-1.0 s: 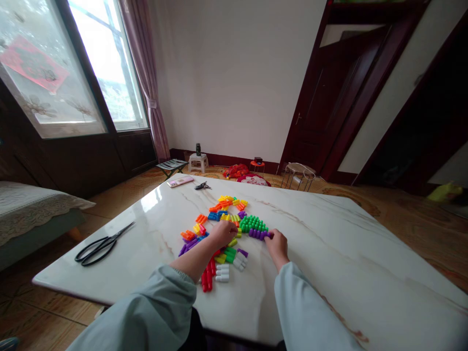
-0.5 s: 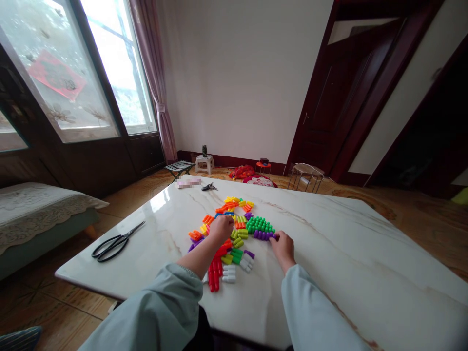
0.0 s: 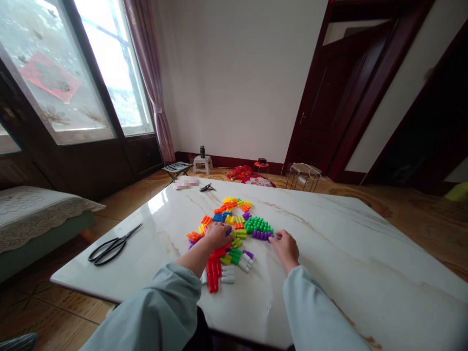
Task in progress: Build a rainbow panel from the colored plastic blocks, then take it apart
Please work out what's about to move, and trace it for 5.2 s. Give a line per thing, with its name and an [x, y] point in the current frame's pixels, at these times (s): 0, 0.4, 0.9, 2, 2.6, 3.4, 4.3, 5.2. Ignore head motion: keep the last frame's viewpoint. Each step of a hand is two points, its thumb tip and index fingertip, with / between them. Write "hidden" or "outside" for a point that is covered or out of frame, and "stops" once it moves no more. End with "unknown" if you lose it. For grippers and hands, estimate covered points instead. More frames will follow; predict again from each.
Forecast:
purple block: [246, 215] [246, 215] [246, 215] [244, 212] [259, 237] [246, 235] [248, 232] hidden
purple block: hidden hidden hidden [222, 229] [222, 229] [222, 229] [222, 229] [239, 228]
left hand: [233, 235]/[232, 229] [225, 238]/[229, 230] [233, 234]/[239, 228] [244, 243]/[243, 240] [257, 244]/[261, 239] [242, 235]/[243, 232] [249, 235]/[244, 230] [224, 233]/[223, 229]
right hand: [272, 237]/[276, 235] [272, 233]/[275, 232] [258, 234]/[255, 234] [244, 217]/[244, 212] [259, 241]/[258, 243] [271, 239]/[270, 234] [265, 236]/[270, 233] [262, 229]/[266, 224]

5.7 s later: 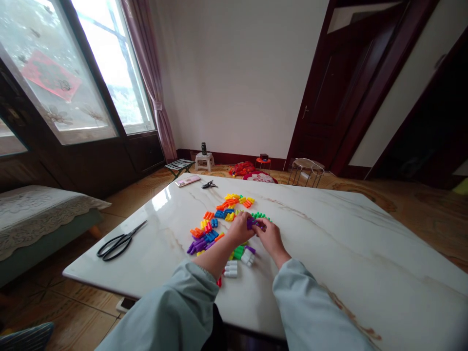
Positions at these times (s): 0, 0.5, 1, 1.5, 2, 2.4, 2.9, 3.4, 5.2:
purple block: [251, 223] [272, 226] [257, 239] [248, 230] [248, 229] hidden hidden hidden hidden
left hand: [252, 230]/[252, 220] [262, 253]/[256, 257] [251, 263]/[254, 254] [241, 243]/[243, 238] [241, 243]/[244, 235] [246, 239]/[246, 235] [246, 238]/[248, 234] [252, 240]/[252, 235] [203, 251]/[205, 237]
right hand: [253, 225]/[254, 221] [277, 225]/[275, 222] [263, 238]/[259, 236] [253, 234]/[251, 233] [254, 230]/[252, 232] [254, 240]/[247, 239] [255, 238]/[249, 236] [261, 239]/[255, 235] [222, 273]/[214, 271]

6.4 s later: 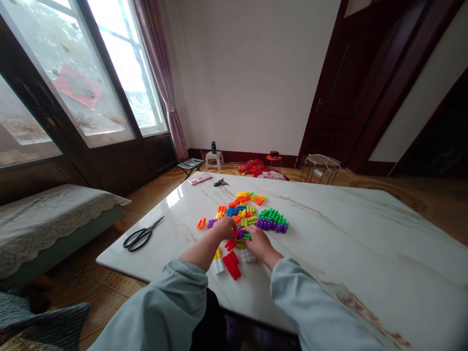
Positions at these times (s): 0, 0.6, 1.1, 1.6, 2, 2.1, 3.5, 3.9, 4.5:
red block: [231, 244] [249, 220] [241, 228] [239, 225] [242, 228] [242, 228] hidden hidden hidden
red block: [230, 261] [230, 261] [230, 261] [230, 261] [228, 255] [229, 255] [240, 223] [244, 226] hidden
left hand: [235, 240]/[236, 230] [248, 218]/[246, 219] [242, 225]/[240, 225] [233, 218]/[235, 214] [235, 221]/[237, 217] [235, 221]/[238, 217] [235, 219]/[239, 213] [234, 218]/[239, 213] [248, 240]/[258, 233]
right hand: [246, 239]/[240, 232] [249, 217]/[249, 219] [261, 228]/[262, 228] [246, 236]/[242, 232] [227, 267]/[224, 246] [231, 261]/[225, 246] [247, 239]/[244, 233] [264, 230]/[260, 227] [265, 247]/[265, 237]

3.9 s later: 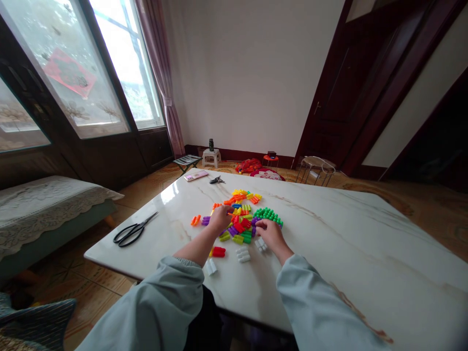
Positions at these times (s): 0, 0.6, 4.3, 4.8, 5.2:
left hand: [229, 216]/[234, 210] [242, 238]/[252, 232] unknown
right hand: [258, 228]/[255, 225] [259, 246]/[260, 235] [268, 240]/[265, 234] [270, 239]/[268, 234] [271, 238]/[269, 232]

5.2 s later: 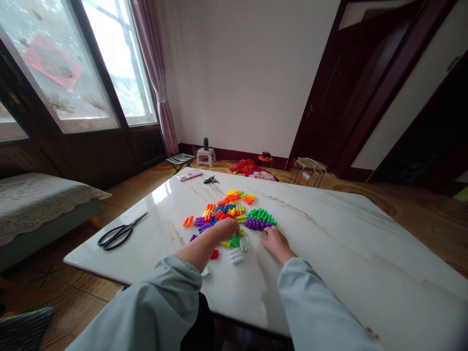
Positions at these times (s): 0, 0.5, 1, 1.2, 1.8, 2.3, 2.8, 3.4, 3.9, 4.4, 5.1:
purple block: hidden [224, 232] [228, 231] [233, 230] [249, 228] [271, 229] [266, 234] [264, 232] hidden hidden hidden
purple block: hidden hidden hidden hidden [205, 229] [205, 229] [205, 229] [205, 229] hidden hidden [251, 222]
right hand: [264, 239]/[263, 233] [257, 239]/[254, 236] [254, 241]/[250, 240] [253, 241]/[249, 240] [249, 236]/[250, 229] [267, 232]/[268, 230] [271, 240]/[272, 241] [264, 244]/[262, 236] unknown

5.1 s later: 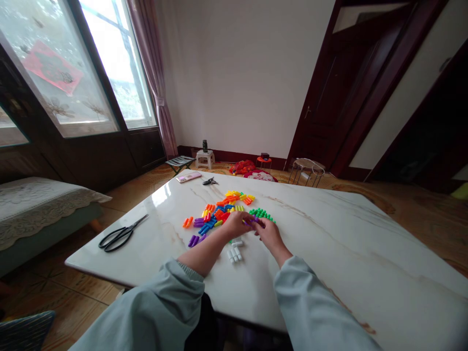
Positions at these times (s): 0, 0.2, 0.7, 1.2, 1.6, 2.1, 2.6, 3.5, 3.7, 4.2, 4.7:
purple block: [250, 221] [254, 233] [253, 235] hidden hidden hidden hidden hidden hidden hidden hidden
purple block: [199, 222] [199, 222] [199, 222] [199, 222] [199, 222] [199, 222] [215, 223] [250, 225] [266, 225] [263, 234] [261, 234]
left hand: [251, 228]/[254, 220] [246, 229]/[249, 224] [247, 248]/[251, 243] unknown
right hand: [253, 222]/[252, 224] [256, 235]/[254, 235] [260, 242]/[258, 243] [254, 245]/[248, 238] [254, 245]/[249, 234] [254, 246]/[248, 234] [250, 246]/[247, 234] [248, 229]/[246, 222] [262, 225]/[263, 224] [266, 236]/[264, 236] [264, 234]/[263, 234]

